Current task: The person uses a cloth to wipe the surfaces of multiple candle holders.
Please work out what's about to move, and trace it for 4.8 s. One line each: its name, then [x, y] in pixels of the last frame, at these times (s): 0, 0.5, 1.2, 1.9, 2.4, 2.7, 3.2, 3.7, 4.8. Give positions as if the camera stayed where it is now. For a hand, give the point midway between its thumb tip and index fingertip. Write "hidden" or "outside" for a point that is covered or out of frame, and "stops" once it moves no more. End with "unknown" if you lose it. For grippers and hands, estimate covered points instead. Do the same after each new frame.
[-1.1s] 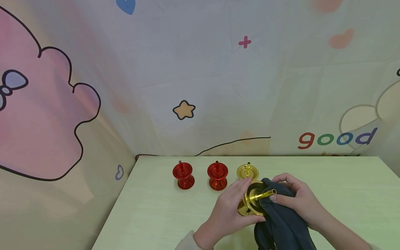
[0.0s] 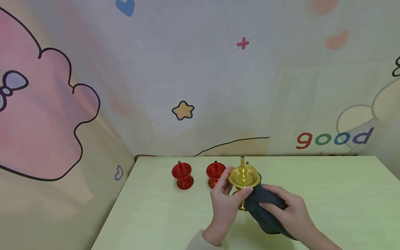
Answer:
gold candle holder: [244, 186] [246, 192] [251, 198] [254, 197] [252, 194] [255, 202] [254, 194] [253, 208] [253, 206]
dark cloth with pink trim: [270, 210] [270, 219] [277, 221] [280, 220] [278, 219] [283, 223] [280, 218] [283, 225] [282, 223]
left hand: [240, 171] [244, 177] [243, 178] [242, 175] [249, 179] [248, 181] [245, 177] [248, 184] [247, 182]
right hand: [259, 189] [259, 191] [267, 193] [271, 192] [268, 193] [272, 195] [270, 192] [271, 198] [271, 195]

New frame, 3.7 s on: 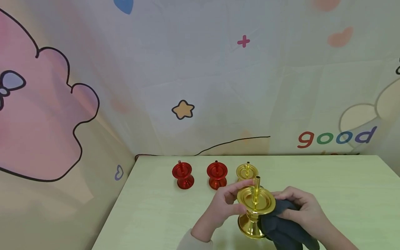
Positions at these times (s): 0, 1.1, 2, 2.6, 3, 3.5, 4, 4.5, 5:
gold candle holder: [254, 210] [254, 207] [253, 195] [259, 206] [267, 195] [273, 185] [275, 185] [281, 184] [279, 180]
dark cloth with pink trim: [285, 226] [283, 224] [281, 220] [290, 223] [307, 217] [356, 211] [355, 204] [329, 199] [322, 203]
left hand: [249, 185] [248, 183] [251, 178] [255, 187] [263, 178] [268, 170] [271, 171] [276, 172] [276, 170]
right hand: [272, 199] [272, 196] [270, 192] [277, 197] [292, 190] [336, 178] [344, 174] [321, 170] [308, 174]

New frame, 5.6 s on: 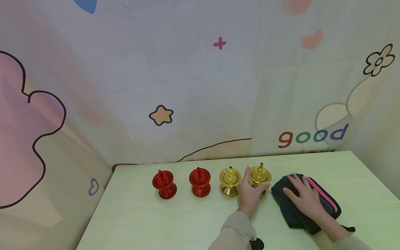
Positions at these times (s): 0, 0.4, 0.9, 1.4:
left hand: [257, 170] [254, 170] [257, 185] [233, 198]
right hand: [282, 177] [287, 177] [290, 176] [293, 172]

